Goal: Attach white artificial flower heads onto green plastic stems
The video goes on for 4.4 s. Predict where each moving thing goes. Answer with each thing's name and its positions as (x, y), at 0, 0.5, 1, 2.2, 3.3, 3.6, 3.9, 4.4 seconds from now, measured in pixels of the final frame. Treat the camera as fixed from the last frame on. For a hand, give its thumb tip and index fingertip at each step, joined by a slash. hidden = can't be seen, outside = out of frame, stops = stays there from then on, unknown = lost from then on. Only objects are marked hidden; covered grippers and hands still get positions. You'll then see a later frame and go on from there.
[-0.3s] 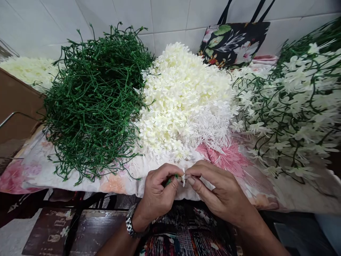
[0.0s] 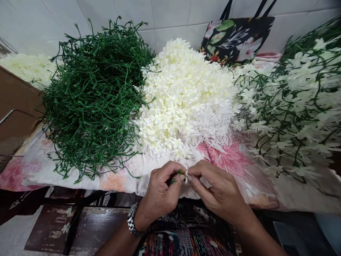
green plastic stem: (175, 178) (176, 181) (180, 181) (182, 179) (168, 178) (171, 175) (178, 172) (162, 169)
white artificial flower head: (186, 175) (193, 177) (191, 177) (186, 175) (188, 177) (176, 206) (175, 199) (162, 200)
left hand: (180, 176)/(187, 178) (183, 176)/(194, 178) (178, 179)/(191, 182) (176, 178)/(184, 188) (168, 169)/(181, 161) (175, 158)/(183, 157) (178, 158)/(181, 161) (171, 157)/(172, 163)
right hand: (192, 176)/(189, 182) (200, 179)/(198, 185) (197, 176)/(194, 182) (191, 174)/(189, 181) (199, 182)/(193, 181) (216, 158)/(211, 161) (209, 155)/(202, 157) (214, 156)/(212, 159)

